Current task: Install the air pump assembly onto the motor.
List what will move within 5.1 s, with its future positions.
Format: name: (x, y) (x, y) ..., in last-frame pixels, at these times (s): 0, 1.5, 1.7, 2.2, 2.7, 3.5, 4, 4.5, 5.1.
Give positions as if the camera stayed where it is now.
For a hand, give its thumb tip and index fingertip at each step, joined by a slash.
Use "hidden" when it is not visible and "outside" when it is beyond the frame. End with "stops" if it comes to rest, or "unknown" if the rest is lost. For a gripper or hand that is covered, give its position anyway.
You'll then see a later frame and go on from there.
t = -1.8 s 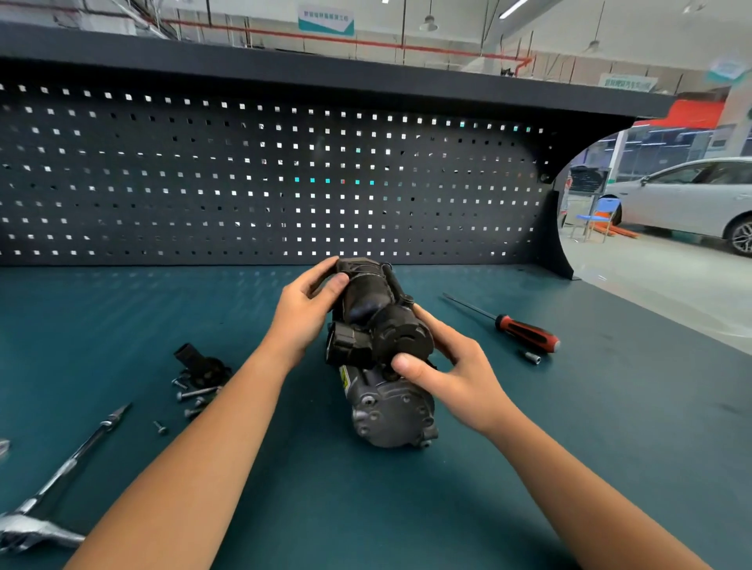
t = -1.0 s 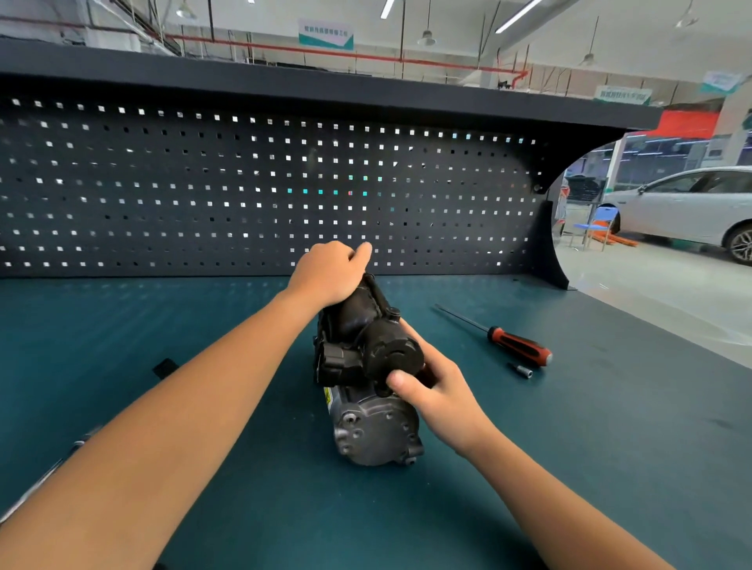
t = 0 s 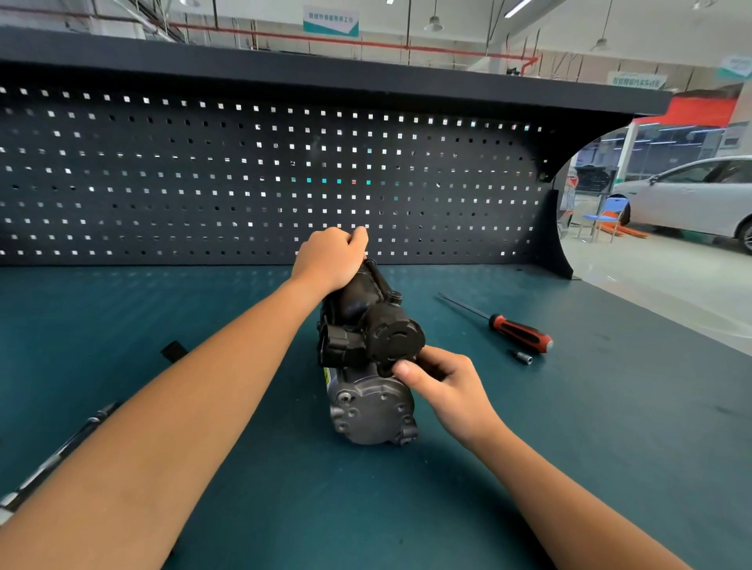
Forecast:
black air pump assembly: (370, 317) (371, 312) (367, 314) (356, 311) (368, 310) (390, 305) (406, 304) (414, 304) (422, 311)
left hand: (357, 225)/(352, 261) (330, 274)/(327, 250) (329, 272)/(325, 250) (327, 268)/(327, 247) (336, 271)/(327, 252) (315, 275)/(322, 264) (335, 293)/(347, 274) (340, 281)/(354, 267) (337, 288)/(343, 272)
right hand: (390, 367)/(384, 365) (388, 363)/(384, 357) (382, 366)/(387, 363) (340, 332)/(367, 272) (373, 330)/(376, 280) (448, 307)/(422, 291) (458, 305)/(420, 293) (466, 305)/(425, 302) (480, 309)/(435, 297)

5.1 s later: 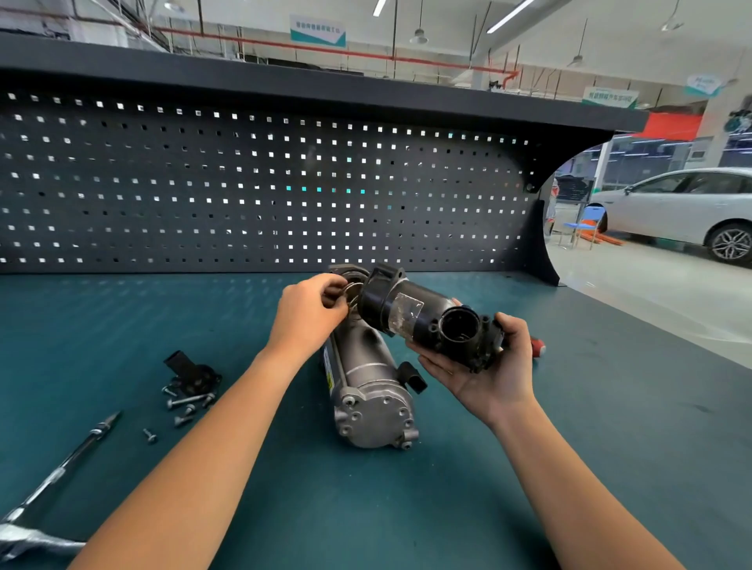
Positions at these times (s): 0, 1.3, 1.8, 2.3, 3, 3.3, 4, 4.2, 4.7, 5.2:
black air pump assembly: (425, 319) (484, 305) (426, 310) (391, 321) (368, 320) (362, 316) (368, 315) (369, 316) stops
gray metal motor: (367, 385) (367, 385) (367, 385) (367, 385) (367, 385) (368, 400) (378, 394) stops
left hand: (341, 296)/(346, 281) (422, 263)/(438, 251) (371, 296)/(371, 267) (332, 308)/(350, 288) (322, 289)/(322, 265) (321, 270)/(331, 264) (337, 277)/(330, 262) stops
right hand: (483, 317)/(438, 305) (528, 327)/(478, 320) (489, 306)/(431, 309) (429, 323)/(420, 297) (365, 358)/(381, 304) (369, 332)/(378, 287) (388, 359)/(383, 307) (395, 364)/(386, 338) (392, 366)/(387, 365) (393, 364)/(393, 351)

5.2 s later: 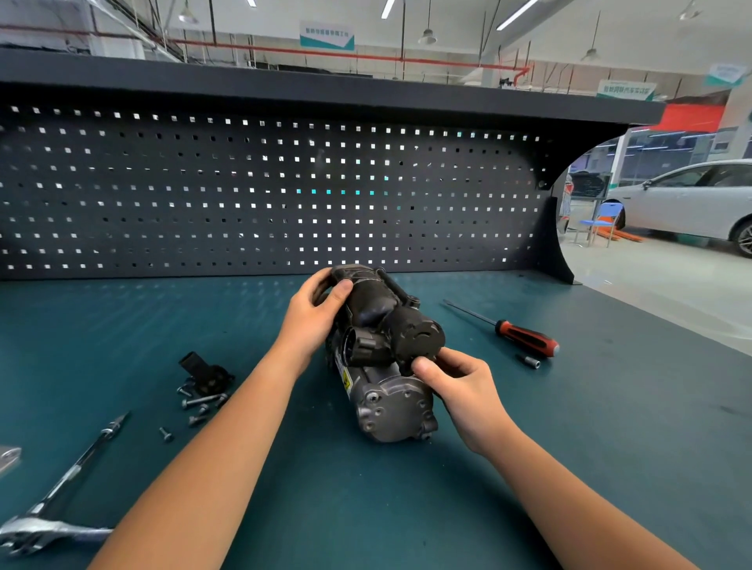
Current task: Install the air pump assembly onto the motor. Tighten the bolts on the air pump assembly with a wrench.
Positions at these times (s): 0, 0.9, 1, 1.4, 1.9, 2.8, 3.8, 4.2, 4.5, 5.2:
long silver bolt: (201, 400) (201, 400) (201, 400) (201, 400) (202, 400) (333, 294) (339, 288) stops
ratchet wrench with black handle: (85, 534) (85, 534) (85, 534) (85, 534) (85, 534) (85, 534) (85, 534) (85, 534) (85, 534) (21, 434)
left hand: (348, 277)/(341, 263) (298, 292)/(301, 260) (228, 293)/(240, 274) (69, 420)/(59, 432) (177, 394)/(197, 377) (324, 309)/(328, 308) (341, 285)/(332, 260) (329, 288)/(327, 281) (168, 549)/(216, 469) (32, 401)/(73, 393)
right hand: (402, 363)/(401, 351) (407, 365)/(395, 347) (409, 364)/(399, 343) (403, 362)/(397, 352) (400, 359)/(395, 349) (391, 363)/(388, 357) (396, 365)/(387, 352) (387, 366)/(386, 353) (388, 367)/(389, 345) (386, 356)/(405, 297)

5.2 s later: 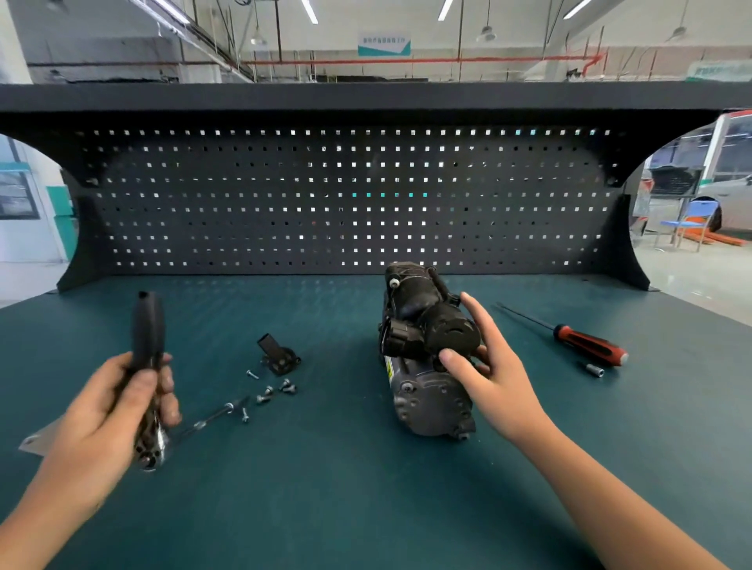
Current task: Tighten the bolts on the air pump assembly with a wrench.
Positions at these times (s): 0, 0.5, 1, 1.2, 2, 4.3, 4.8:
black air pump assembly: (425, 314) (426, 313) (429, 312) (432, 312) (431, 310) (443, 324) (453, 334)
ratchet wrench with black handle: (148, 382) (166, 326) (295, 278) (294, 278) (314, 287) (367, 320) (416, 295)
left hand: (145, 365)/(173, 363) (187, 274)/(172, 332) (318, 225)/(317, 292) (318, 218)/(320, 290) (340, 232)/(339, 296) (395, 262)/(411, 298) (452, 269)/(443, 310)
right hand: (436, 351)/(456, 293) (434, 357)/(469, 291) (425, 361)/(454, 298) (429, 361)/(452, 299) (427, 359)/(454, 296) (386, 282)/(408, 286) (402, 268)/(391, 281)

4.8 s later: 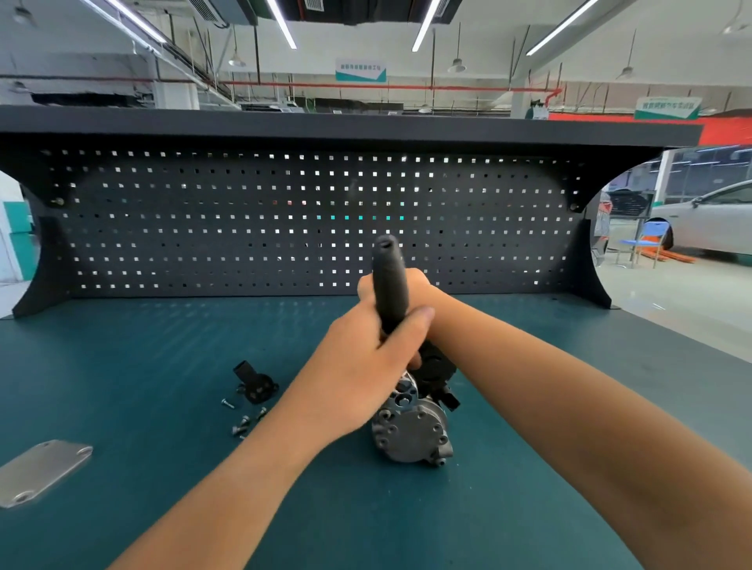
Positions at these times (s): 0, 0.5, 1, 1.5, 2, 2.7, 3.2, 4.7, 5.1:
black air pump assembly: (430, 358) (416, 350) (419, 355) (411, 346) (406, 342) (404, 342) (403, 339) (420, 357) (419, 356)
ratchet wrench with black handle: (394, 320) (309, 415) (358, 329) (303, 383) (311, 361) (333, 342) (341, 330) (306, 408) (340, 372)
left hand: (427, 303)/(420, 340) (317, 383)/(328, 417) (378, 308)/(355, 343) (313, 351)/(316, 387) (324, 333)/(319, 368) (356, 316)/(335, 355) (369, 307)/(338, 332) (315, 375)/(325, 409) (360, 344)/(364, 373)
right hand: (381, 295)/(370, 307) (366, 308)/(384, 310) (379, 303)/(384, 310) (374, 277)/(407, 295) (423, 377)/(430, 354) (425, 371)/(426, 325) (417, 371)/(418, 340) (370, 310)/(392, 312) (356, 328)/(390, 317)

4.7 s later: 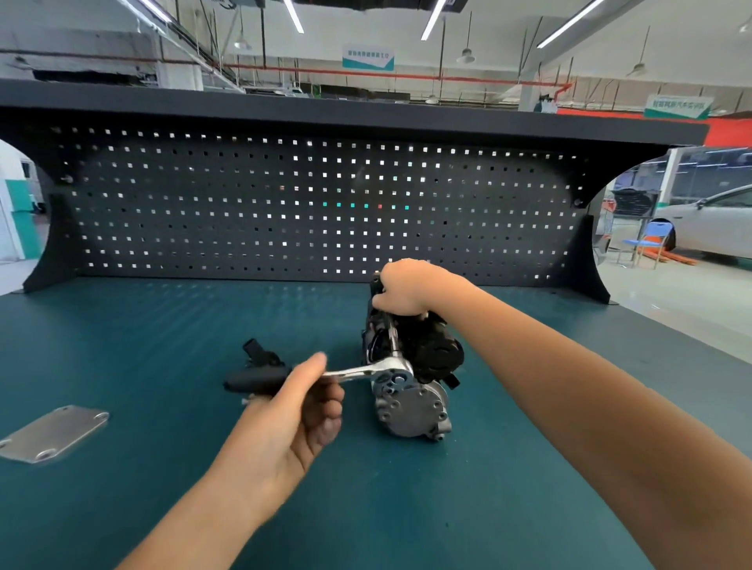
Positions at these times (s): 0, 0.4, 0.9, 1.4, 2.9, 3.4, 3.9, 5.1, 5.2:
ratchet wrench with black handle: (317, 377) (351, 344) (319, 392) (372, 326) (347, 350) (370, 333) (296, 378) (296, 381) (295, 393)
left hand: (325, 348)/(335, 378) (370, 319)/(374, 345) (324, 362)/(342, 383) (399, 306)/(376, 336) (363, 319)/(358, 356) (399, 321)/(378, 351) (299, 349)/(315, 373) (306, 356)/(317, 382) (301, 366)/(317, 390)
right hand: (376, 293)/(398, 295) (362, 309)/(396, 300) (370, 295)/(400, 296) (369, 301)/(387, 298) (365, 299)/(388, 295) (364, 302)/(384, 300) (356, 297)/(386, 299) (362, 299)/(383, 305) (360, 299)/(383, 305)

